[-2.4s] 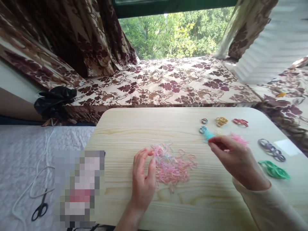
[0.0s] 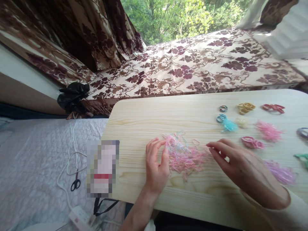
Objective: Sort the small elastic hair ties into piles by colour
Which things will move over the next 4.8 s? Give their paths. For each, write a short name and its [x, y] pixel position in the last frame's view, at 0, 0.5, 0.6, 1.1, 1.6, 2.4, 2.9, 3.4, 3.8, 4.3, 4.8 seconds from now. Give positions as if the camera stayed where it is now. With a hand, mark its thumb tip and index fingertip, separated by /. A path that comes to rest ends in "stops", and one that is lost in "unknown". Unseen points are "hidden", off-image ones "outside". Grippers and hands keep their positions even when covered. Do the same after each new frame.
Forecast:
small pink elastic hair tie: hidden hidden [213, 157] [213, 157] [216, 159] [230, 178] [252, 189] [305, 186] [293, 185] outside [304, 147]
left hand: [164, 149]/[167, 143] [164, 149]/[168, 143] [165, 149]/[167, 143] [165, 149]/[168, 143] [200, 184]/[207, 171] [215, 183]/[218, 170] [210, 184]/[216, 176] [207, 182]/[214, 177] [205, 181]/[213, 176] [201, 180]/[212, 175] [197, 177]/[209, 175]
right hand: [212, 149]/[207, 149] [219, 156]/[216, 159] [218, 157]/[216, 161] [221, 160]/[216, 160] [232, 169]/[220, 160] [242, 182]/[234, 184] [265, 194]/[252, 191] outside/[301, 187] [305, 189]/[292, 191] outside outside/[296, 147]

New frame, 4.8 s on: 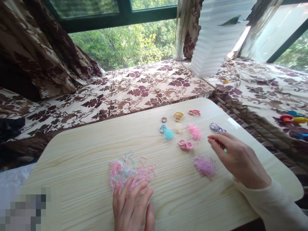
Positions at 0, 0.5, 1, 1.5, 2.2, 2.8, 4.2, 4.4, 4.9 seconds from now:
small pink elastic hair tie: hidden hidden [152, 174] [156, 176] [154, 176] [196, 160] hidden hidden hidden
small pink elastic hair tie: hidden hidden hidden hidden hidden [155, 184] [155, 184] [156, 183] [165, 176]
left hand: [143, 199]/[152, 192] [147, 199]/[152, 189] [145, 201]/[150, 184] [144, 200]/[150, 182] [143, 201]/[149, 186] stops
right hand: [208, 136]/[206, 138] [191, 179]/[184, 180] [164, 182]/[155, 178] [164, 177]/[161, 178] [158, 175]/[160, 180] [196, 161]/[196, 163] [160, 187]/[162, 191] [161, 181]/[163, 189] [170, 179]/[171, 182]

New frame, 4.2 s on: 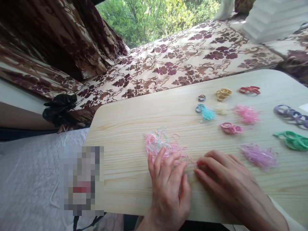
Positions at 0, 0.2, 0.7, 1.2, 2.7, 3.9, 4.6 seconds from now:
small pink elastic hair tie: [192, 162] [194, 161] [205, 157] [201, 156] [293, 116] hidden hidden
left hand: [181, 173]/[188, 164] [181, 173]/[188, 163] [181, 173]/[188, 163] [182, 173]/[189, 163] [176, 169]/[187, 164] [182, 175]/[191, 166] [177, 174]/[185, 165]
right hand: [202, 166]/[201, 170] [203, 161]/[203, 168] [214, 161]/[212, 164] [209, 160]/[207, 163] [304, 116]/[289, 121] [207, 162]/[200, 164] [215, 166]/[205, 161]

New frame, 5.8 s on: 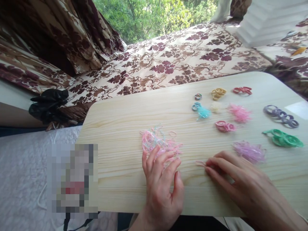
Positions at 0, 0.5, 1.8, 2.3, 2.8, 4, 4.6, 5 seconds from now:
small pink elastic hair tie: [201, 164] [235, 154] [261, 106] hidden hidden hidden hidden hidden
small pale yellow elastic hair tie: hidden hidden hidden hidden hidden [186, 155] [200, 153] [201, 153]
left hand: [173, 170]/[182, 162] [172, 171]/[182, 162] [169, 164]/[179, 161] [160, 166]/[168, 158] [145, 172]/[154, 162] [145, 162]/[151, 155] stops
right hand: [209, 165]/[208, 169] [240, 157]/[237, 158] [276, 111]/[257, 109] unknown

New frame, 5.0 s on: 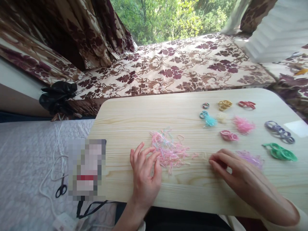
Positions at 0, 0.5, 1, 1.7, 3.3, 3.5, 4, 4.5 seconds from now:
small pale yellow elastic hair tie: [206, 157] [213, 160] [219, 158] [228, 113] hidden hidden hidden hidden
small pale yellow elastic hair tie: hidden hidden [208, 169] [208, 169] [207, 169] [232, 144] [229, 114] hidden
right hand: [210, 159]/[211, 166] [218, 161]/[214, 165] [226, 159]/[221, 162] [232, 113]/[229, 115] [212, 164]/[213, 173] [234, 143]/[233, 148] [233, 113]/[231, 117] [233, 143]/[228, 140]

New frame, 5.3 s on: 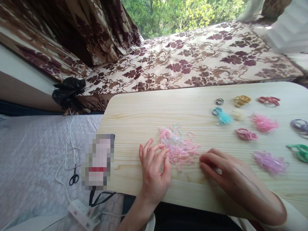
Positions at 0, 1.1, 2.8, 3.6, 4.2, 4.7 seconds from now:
small pink elastic hair tie: hidden hidden hidden [183, 155] [192, 155] [193, 166]
right hand: [202, 161]/[202, 168] [209, 159]/[204, 160] [238, 162]/[231, 160] [187, 155]/[185, 158] [196, 157]/[193, 158] [208, 166]/[202, 165]

